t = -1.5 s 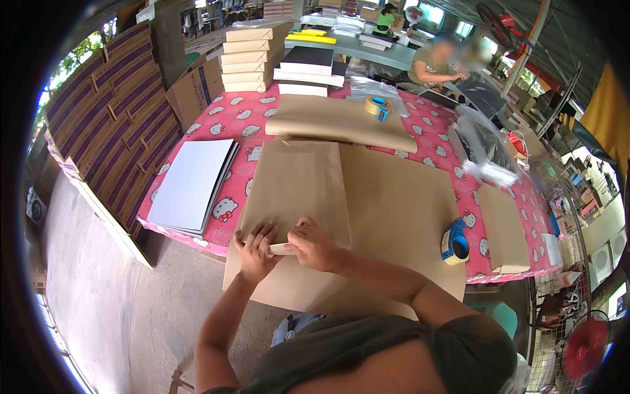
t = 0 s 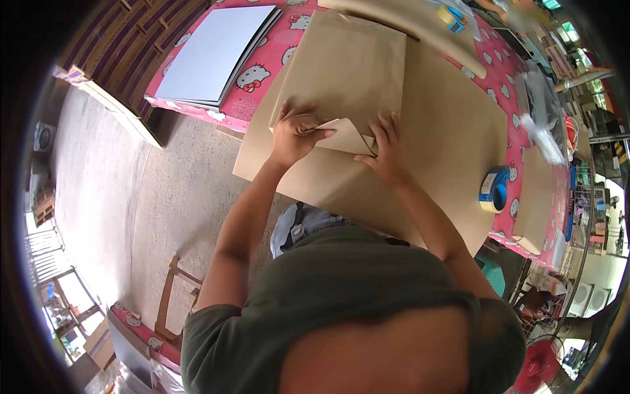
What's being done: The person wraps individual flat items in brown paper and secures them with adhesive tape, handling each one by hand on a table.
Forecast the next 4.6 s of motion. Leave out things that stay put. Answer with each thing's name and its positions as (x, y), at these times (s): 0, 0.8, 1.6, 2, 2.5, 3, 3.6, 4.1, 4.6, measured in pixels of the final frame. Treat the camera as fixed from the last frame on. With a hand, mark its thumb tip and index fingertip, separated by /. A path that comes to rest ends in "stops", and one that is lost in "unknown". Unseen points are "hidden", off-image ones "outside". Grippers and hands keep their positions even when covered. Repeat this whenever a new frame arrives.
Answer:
brown paper-wrapped flat parcel: (345, 79) (340, 86) (341, 100) (341, 88) (344, 91) (338, 91) (346, 79) (356, 78) outside
blue tape dispenser with white label: (494, 189) (494, 189) (494, 180) (476, 151) (338, 108) (365, 95) (479, 134) (479, 142) (479, 142)
left hand: (328, 134)/(315, 133) (327, 133)/(300, 110) (314, 124)/(262, 109) (314, 124)/(264, 108) (321, 123)/(263, 112) (343, 110)/(327, 74) (317, 108)/(317, 89) (267, 71)/(291, 64) outside
right hand: (356, 158)/(372, 121) (337, 134)/(355, 117) (474, 185)/(500, 177) (479, 149)/(487, 129) (343, 101)/(328, 78) (343, 91)/(349, 87) (471, 149)/(482, 132) (428, 119)/(407, 107) (508, 18)/outside

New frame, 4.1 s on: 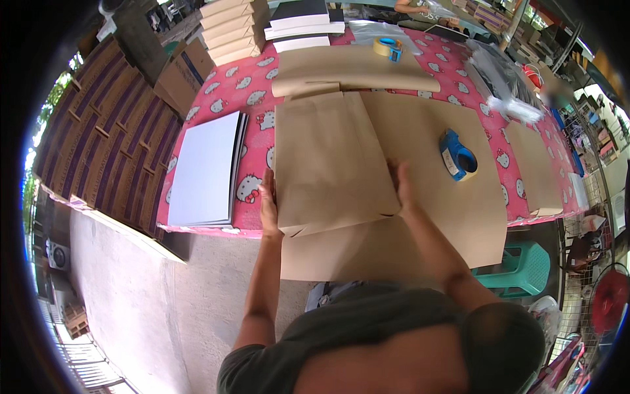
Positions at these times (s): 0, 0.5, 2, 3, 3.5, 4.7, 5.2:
brown paper-wrapped flat parcel: (330, 160) (319, 101) (307, 184) (355, 161) (355, 167) (349, 157) (347, 152)
left hand: (256, 186)/(272, 169) (241, 70)/(210, 38) (265, 227)/(251, 220) (358, 198)/(350, 176) (348, 220)/(352, 189) (369, 213)/(360, 203) (360, 200)/(348, 192)
right hand: (405, 165)/(383, 160) (421, 53)/(406, 22) (377, 148)/(379, 149) (373, 202)/(363, 177) (379, 210)/(370, 176) (384, 196)/(391, 194) (373, 197)/(378, 169)

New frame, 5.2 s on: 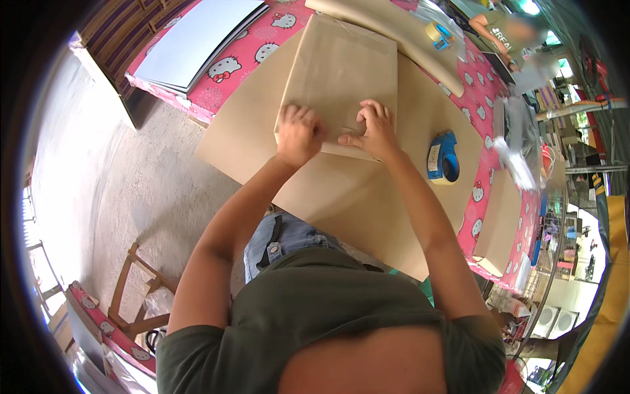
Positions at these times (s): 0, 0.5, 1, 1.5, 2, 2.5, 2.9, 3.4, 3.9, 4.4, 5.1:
brown paper-wrapped flat parcel: (343, 84) (342, 88) (341, 92) (339, 93) (341, 96) (343, 99) (337, 92) (340, 84) (339, 82) (439, 63) (469, 156)
blue tape dispenser with white label: (442, 159) (442, 159) (440, 152) (414, 125) (328, 108) (429, 151) (387, 118) (470, 172) (459, 190) stops
left hand: (325, 135)/(318, 120) (325, 142)/(275, 107) (321, 135)/(257, 117) (325, 133)/(259, 118) unknown
right hand: (339, 139)/(362, 118) (335, 124)/(356, 117) (431, 152)/(453, 143) (427, 133)/(422, 99) (322, 106)/(311, 81) (432, 156)/(419, 131) (362, 116)/(373, 118) (456, 182)/(474, 167) (364, 143)/(383, 147) (447, 115)/(502, 98) (502, 230)/(488, 200)

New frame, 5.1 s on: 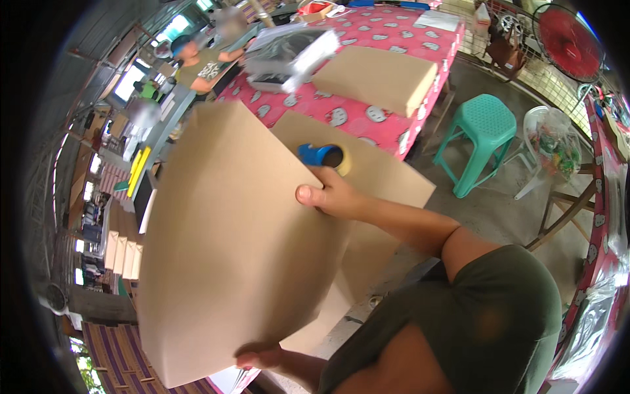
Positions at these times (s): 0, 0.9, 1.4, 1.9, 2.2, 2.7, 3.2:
brown paper-wrapped flat parcel: (236, 241) (372, 70) (375, 76) (370, 83) (374, 78) hidden hidden
left hand: (233, 364)/(216, 322) (312, 62)/(318, 68) (328, 90)/(333, 95) (315, 95)/(320, 100) (326, 74)/(327, 78) (471, 39)/(472, 37) (602, 109)/(603, 122)
right hand: (292, 194)/(286, 182) (360, 16)/(361, 40) (419, 48)/(403, 61) (414, 50)/(398, 65) (413, 68)/(404, 71) (550, 117)/(553, 114) (604, 271)/(602, 274)

